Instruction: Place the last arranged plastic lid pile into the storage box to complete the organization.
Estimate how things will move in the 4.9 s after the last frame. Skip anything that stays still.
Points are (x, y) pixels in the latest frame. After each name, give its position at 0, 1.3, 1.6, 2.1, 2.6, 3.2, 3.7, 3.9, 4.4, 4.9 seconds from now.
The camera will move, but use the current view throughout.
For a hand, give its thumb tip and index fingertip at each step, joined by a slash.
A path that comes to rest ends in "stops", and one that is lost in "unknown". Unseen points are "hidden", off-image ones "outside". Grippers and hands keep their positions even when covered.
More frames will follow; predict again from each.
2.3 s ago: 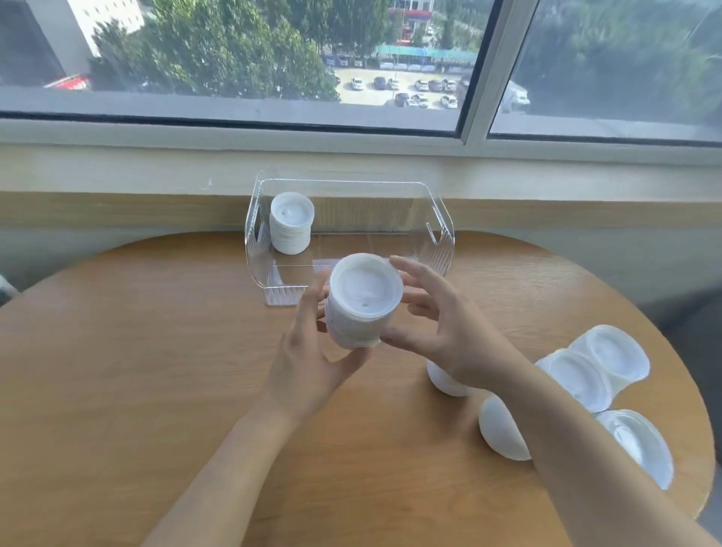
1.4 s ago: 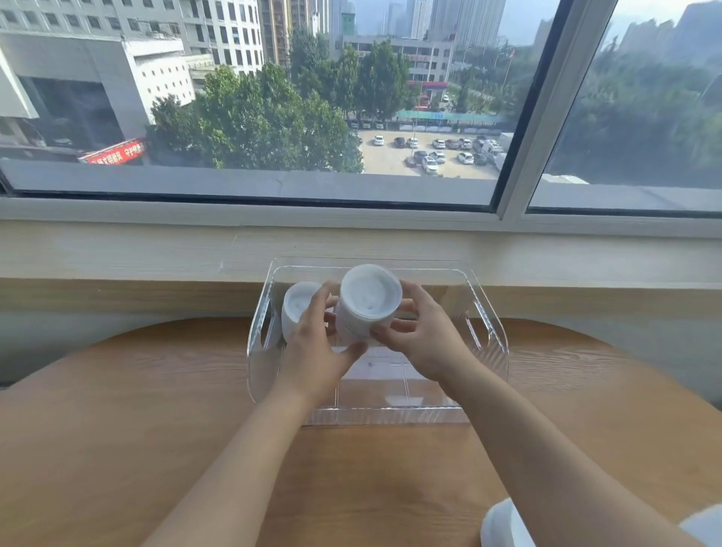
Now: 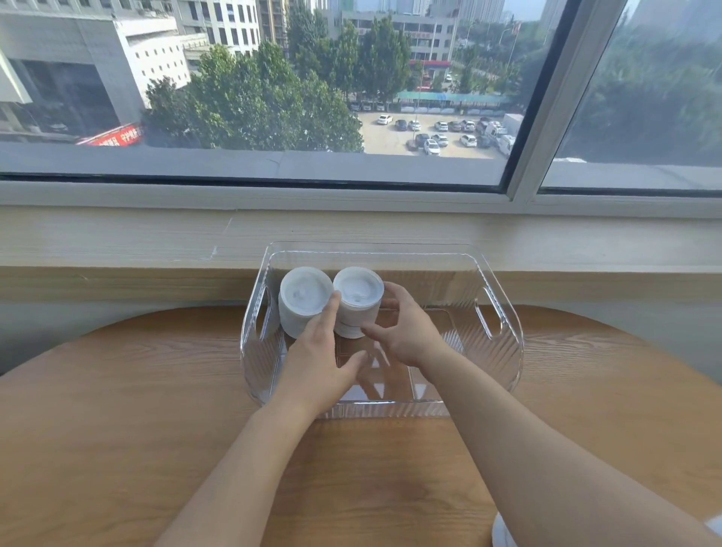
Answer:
stack of white plastic lids: (502, 533) (530, 508) (528, 506) (501, 496) (380, 484) (384, 464) (398, 355) (404, 326) (412, 319) (404, 308)
left hand: (367, 350)/(336, 286) outside/(546, 484) outside/(542, 476) outside/(503, 465) outside/(358, 459) outside/(349, 451) (407, 429)/(367, 320) (412, 385)/(380, 292) (421, 366)/(391, 298) (413, 363)/(382, 296)
right hand: (361, 327)/(384, 283) outside/(567, 502) outside/(558, 491) outside/(529, 469) outside/(411, 459) (386, 546)/(423, 441) (401, 408)/(438, 325) (405, 365)/(440, 296) (408, 350)/(440, 295) (397, 339)/(418, 293)

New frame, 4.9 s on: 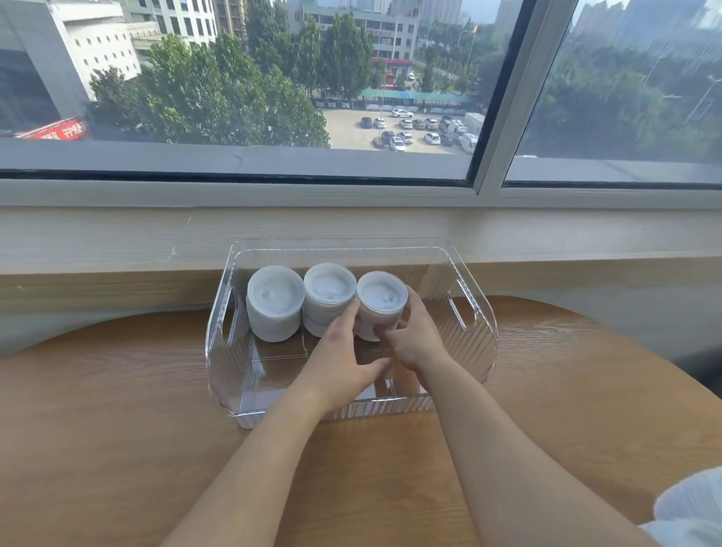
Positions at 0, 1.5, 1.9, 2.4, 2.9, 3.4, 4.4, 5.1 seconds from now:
stack of white plastic lids: outside outside outside outside outside (370, 541) (366, 336) (340, 344)
left hand: (392, 359)/(358, 292) outside/(549, 525) outside outside outside/(420, 501) outside/(317, 490) (373, 399)/(330, 296) (342, 382)/(311, 303)
right hand: (374, 336)/(394, 288) outside outside outside outside outside/(407, 489) (373, 373)/(393, 301) (354, 374)/(358, 317)

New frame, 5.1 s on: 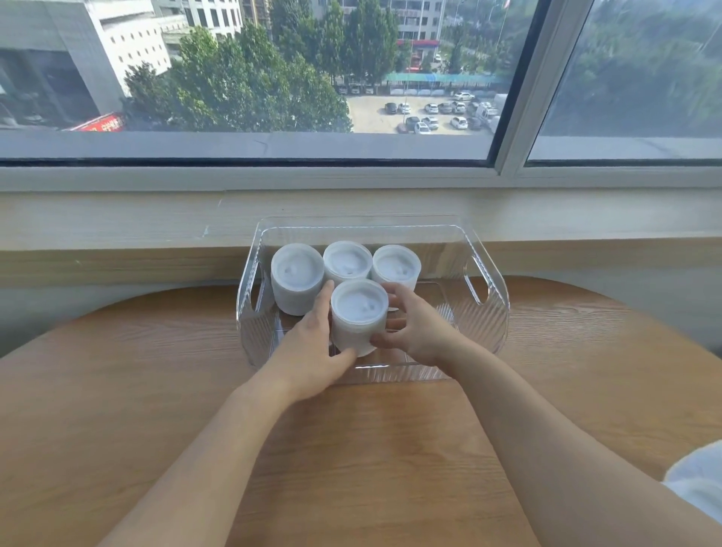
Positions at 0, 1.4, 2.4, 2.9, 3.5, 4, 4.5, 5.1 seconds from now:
stack of white plastic lids: (358, 316) (441, 307) (441, 289) stops
stack of white plastic lids: (717, 539) (717, 539) (717, 539) (717, 539) (717, 539) (712, 541) (654, 516) (460, 387)
left hand: (358, 349)/(330, 276) (439, 359)/(434, 328) (430, 346)/(425, 299) (478, 417)/(473, 339) outside/(684, 486) outside/(690, 460) outside/(633, 440) (471, 464)/(428, 328)
right hand: (370, 343)/(374, 291) (459, 350)/(462, 309) (443, 338)/(456, 297) (493, 408)/(505, 337) outside outside outside (515, 476)/(538, 354)

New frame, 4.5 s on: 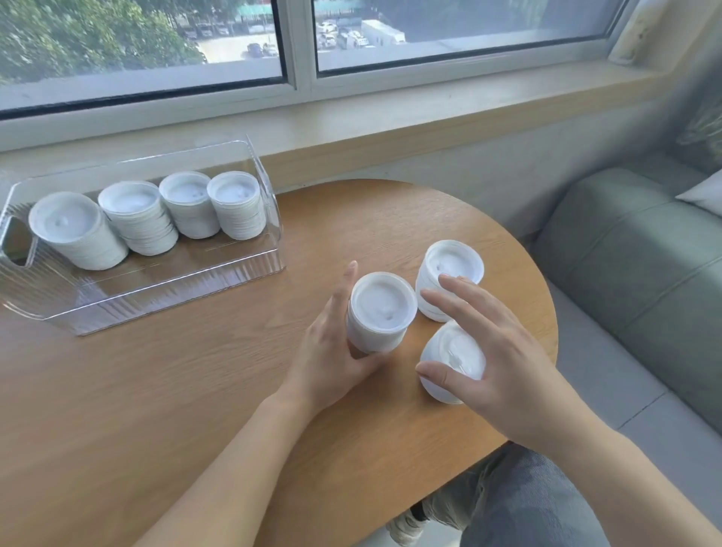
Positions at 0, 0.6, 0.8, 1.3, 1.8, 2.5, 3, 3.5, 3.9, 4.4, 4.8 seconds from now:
stack of white plastic lids: (380, 312) (211, 263) (150, 255) (120, 234) (129, 259) (114, 266) (96, 267) (87, 267) stops
left hand: (392, 355)/(352, 264) (224, 316)/(139, 214) (167, 302)/(76, 209) (127, 265)/(46, 192) (126, 275)/(45, 215) (113, 279)/(41, 218) (117, 290)/(56, 230) (223, 311)/(180, 239) (363, 359)/(337, 269) (458, 423)/(434, 322) (456, 407)/(432, 314)
right hand: (416, 365)/(421, 292) (232, 305)/(221, 207) (170, 284)/(147, 193) (112, 244)/(105, 180) (127, 268)/(114, 229) (109, 278)/(100, 244) (127, 270)/(116, 220) (260, 296)/(241, 231) (402, 329)/(394, 264) (488, 413)/(482, 330) (476, 400)/(465, 338)

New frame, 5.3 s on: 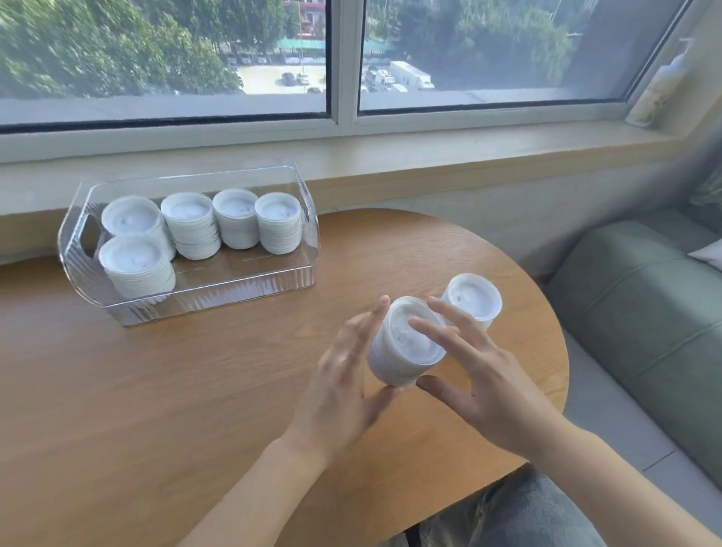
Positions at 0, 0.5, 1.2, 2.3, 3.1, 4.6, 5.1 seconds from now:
stack of white plastic lids: (405, 341) (269, 269) (220, 239) (208, 259) (190, 254) stops
stack of white plastic lids: (470, 301) (470, 301) (470, 301) (470, 301) (470, 301) (467, 312) (423, 272)
left hand: (401, 386)/(381, 300) (266, 315)/(219, 228) (213, 267)/(175, 191) (188, 271)/(168, 230) (263, 269)/(239, 208) (464, 348)/(447, 282) (424, 312)/(397, 240)
right hand: (418, 380)/(408, 321) (253, 293)/(248, 236) (199, 240)/(202, 199) (187, 259)/(204, 214) (259, 258)/(269, 201) (466, 334)/(475, 284) (422, 298)/(429, 242)

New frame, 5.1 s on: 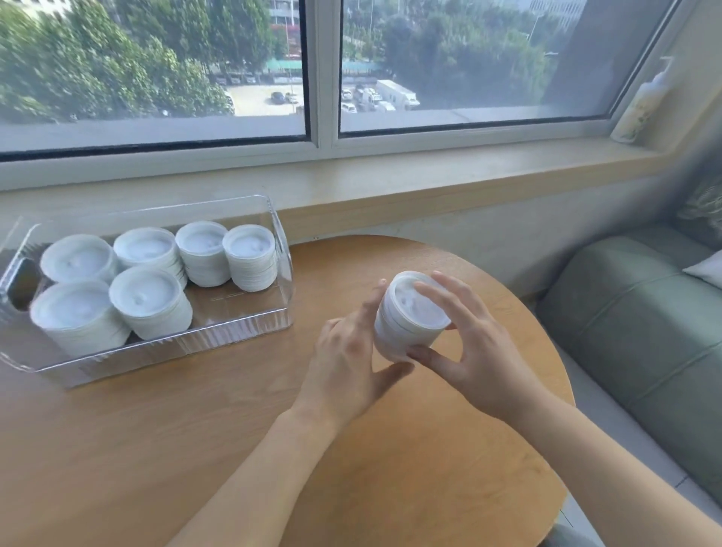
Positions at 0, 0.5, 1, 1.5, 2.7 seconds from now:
stack of white plastic lids: (411, 315) (264, 275) (235, 265) (232, 281) (220, 288)
left hand: (412, 363)/(379, 282) (267, 320)/(213, 241) (233, 299)/(185, 229) (230, 309)/(191, 233) (192, 302)/(180, 266)
right hand: (410, 350)/(415, 286) (243, 309)/(246, 240) (215, 289)/(219, 232) (215, 302)/(221, 243) (213, 284)/(213, 266)

